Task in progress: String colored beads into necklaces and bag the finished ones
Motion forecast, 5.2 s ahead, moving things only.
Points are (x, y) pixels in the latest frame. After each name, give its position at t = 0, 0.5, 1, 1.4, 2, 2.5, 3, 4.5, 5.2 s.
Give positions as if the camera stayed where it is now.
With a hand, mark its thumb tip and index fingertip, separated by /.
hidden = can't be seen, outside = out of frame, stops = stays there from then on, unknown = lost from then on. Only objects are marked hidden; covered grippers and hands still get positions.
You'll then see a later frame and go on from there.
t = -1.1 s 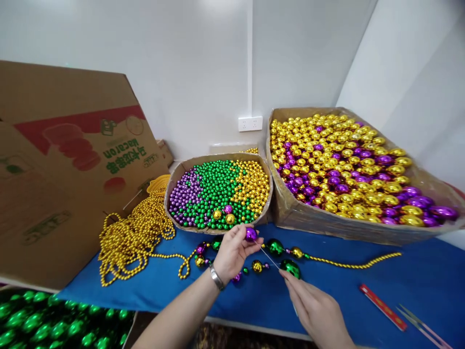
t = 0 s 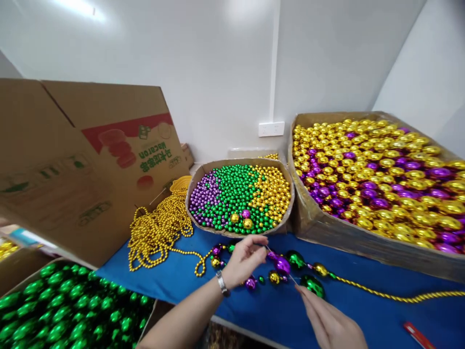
long beading needle: (283, 267) (279, 268) (279, 271) (287, 277) (301, 300) (298, 304) (300, 286) (285, 274) (284, 280)
medium purple bead: (282, 265) (290, 282) (291, 286) (298, 292) (308, 309) (302, 310) (309, 306) (301, 295) (302, 305)
small green bead: hidden hidden (261, 245) (270, 250) (293, 285) (295, 297) (302, 292) (289, 279) (288, 286)
medium gold bead: (248, 224) (248, 224) (248, 224) (248, 224) (248, 224) (248, 224) hidden (268, 248) (265, 253)
left hand: (262, 246)/(264, 239) (225, 228)/(227, 225) (260, 241)/(263, 239) (268, 249)/(270, 245) (297, 287)/(293, 277) (296, 288)/(297, 288) (261, 235)/(263, 225) (274, 258)/(271, 238) (274, 266)/(273, 244)
right hand: (308, 301)/(294, 286) (308, 303)/(294, 290) (310, 307)/(295, 294) (318, 316)/(303, 298) (324, 332)/(311, 313) (314, 329)/(300, 306) (317, 327)/(305, 314) (317, 322)/(301, 304) (322, 334)/(305, 313)

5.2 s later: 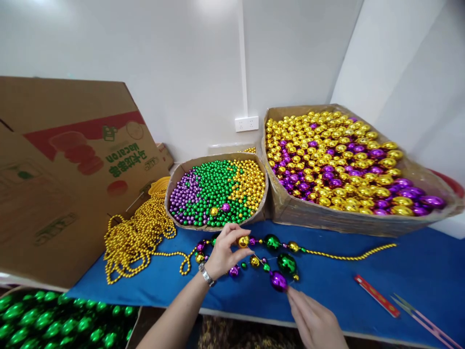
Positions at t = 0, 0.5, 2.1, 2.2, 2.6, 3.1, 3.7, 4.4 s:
long beading needle: (263, 263) (264, 259) hidden (264, 263) (261, 264) (262, 263) (273, 258) (305, 245)
medium purple bead: (278, 281) (275, 275) hidden (275, 280) (274, 281) (277, 279) (284, 287) (292, 292)
small green bead: (267, 268) (266, 262) hidden (268, 267) (264, 267) (265, 266) (277, 282) hidden
medium gold bead: (243, 241) (254, 247) hidden (259, 255) (255, 256) (256, 256) (270, 276) (302, 298)
small purple bead: hidden hidden hidden hidden (236, 233) (240, 238) (264, 269) (309, 293)
left hand: (251, 251)/(250, 232) (255, 254)/(256, 232) (199, 214)/(200, 210) (206, 215)/(210, 213) (235, 231)/(240, 230) (239, 237)/(245, 233) (263, 264)/(263, 265) (298, 257)/(296, 237)

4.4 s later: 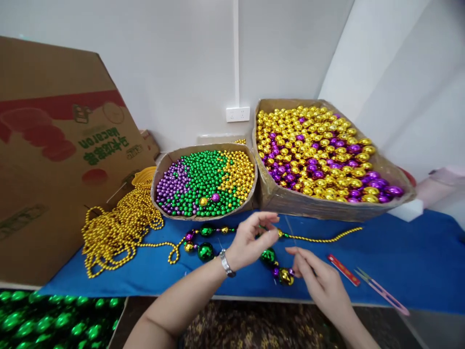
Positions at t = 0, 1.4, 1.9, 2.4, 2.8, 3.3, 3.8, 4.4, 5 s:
green, purple and gold bead necklace: (243, 247) (231, 242) stops
long beading needle: (290, 231) (370, 233) (325, 228) (277, 240) (248, 264) (244, 267) (251, 267) (254, 254) (260, 252)
medium purple bead: (276, 272) (238, 249) stops
medium gold bead: (286, 276) (258, 252) (259, 256) stops
small purple bead: (291, 272) (269, 254) (269, 260) stops
large green bead: hidden hidden hidden hidden (219, 239) (226, 241) (237, 252) (260, 262) (265, 260)
left hand: (284, 240)/(283, 223) (160, 247)/(157, 235) outside/(115, 345) unknown
right hand: (296, 258)/(285, 250) (350, 252)/(342, 246) (316, 253)/(308, 247) (282, 269)/(274, 259) (268, 291)/(256, 278) (266, 296)/(254, 285) (265, 290)/(253, 281) (272, 284)/(263, 275) (279, 282)/(270, 273)

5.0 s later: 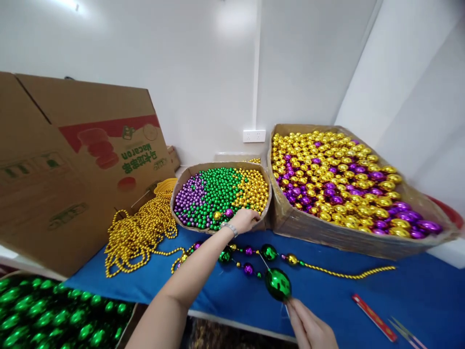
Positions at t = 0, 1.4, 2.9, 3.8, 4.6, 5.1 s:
long beading needle: (272, 274) (315, 255) (277, 269) (281, 274) (293, 260) (278, 258)
large green bead: (278, 284) (370, 277) (296, 279) (295, 277) (305, 296) (305, 296)
small gold bead: hidden outside (257, 234) (272, 259) hidden hidden
medium purple bead: (229, 212) (229, 212) (229, 212) (229, 212) (229, 212) (245, 219)
left hand: (256, 221)/(261, 221) outside (256, 232)/(259, 229) (277, 259)/(274, 250) (267, 235)/(269, 228) (246, 224)/(247, 212)
right hand: (292, 311)/(282, 300) (339, 291)/(326, 290) (301, 308)/(289, 297) (302, 298)/(294, 284) (305, 285)/(295, 278) (295, 289)/(286, 280)

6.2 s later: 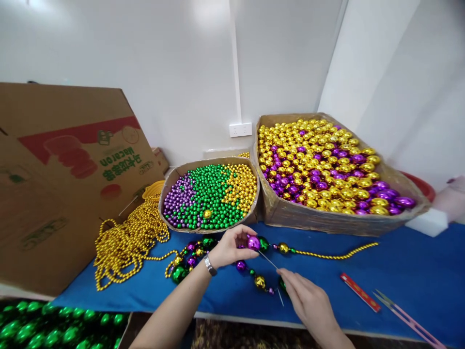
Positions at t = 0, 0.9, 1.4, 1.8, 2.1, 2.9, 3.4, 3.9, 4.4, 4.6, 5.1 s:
green, purple and gold bead necklace: (235, 256) (235, 256) (235, 256) (235, 256) (235, 256) (235, 256) (239, 252) (235, 254) (244, 251) (248, 251) (239, 253)
long beading needle: (268, 260) (269, 262) (267, 255) (263, 255) (266, 255) (301, 267) (319, 268) (377, 264) (414, 288) stops
large green bead: (283, 285) (283, 285) (283, 285) (283, 285) (283, 285) (283, 285) (283, 285) (283, 285) (301, 265) (314, 265) (319, 270)
medium purple bead: (253, 242) (253, 246) (277, 266) (273, 265) (276, 266) (301, 267) (300, 264) (299, 260) (297, 256) stops
small green bead: hidden hidden hidden (236, 221) (247, 234) (295, 256) hidden hidden hidden hidden hidden
left hand: (258, 256)/(256, 235) (260, 258)/(254, 239) (218, 220)/(221, 222) (233, 222)/(236, 219) (245, 233)/(248, 230) (296, 251)/(296, 250) (317, 270)/(321, 276) (309, 257)/(310, 264) (308, 238)/(307, 246) (308, 235)/(307, 242) (295, 228)/(294, 235)
right hand: (288, 280)/(277, 269) (284, 282)/(273, 273) (289, 282)/(279, 274) (285, 282)/(275, 275) (288, 283)/(277, 274) (307, 275)/(302, 275) (320, 268)/(317, 261) (405, 257)/(396, 264) (419, 263)/(429, 261) (377, 242)/(381, 238) (370, 242)/(372, 237)

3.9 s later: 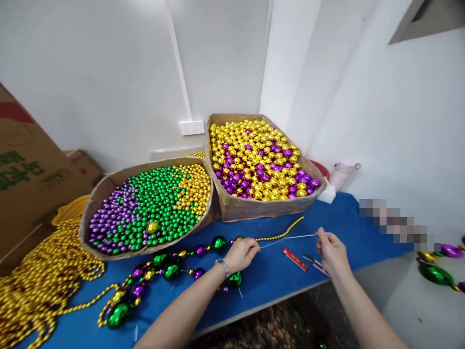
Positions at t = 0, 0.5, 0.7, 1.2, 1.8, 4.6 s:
green, purple and gold bead necklace: (189, 268) (195, 264) (199, 262) (192, 266) (191, 266) outside
long beading needle: (304, 236) (324, 245) stops
large green bead: (235, 278) (241, 268) (251, 265) (256, 267) (254, 275) hidden
left hand: (259, 247)/(260, 253) (255, 231)/(255, 237) (255, 228)/(255, 235) (244, 225)/(244, 231) (242, 224)/(242, 230) unknown
right hand: (317, 226)/(314, 232) (325, 227)/(329, 223) (303, 218)/(305, 214) (299, 219)/(300, 214) (298, 217)/(297, 214) unknown

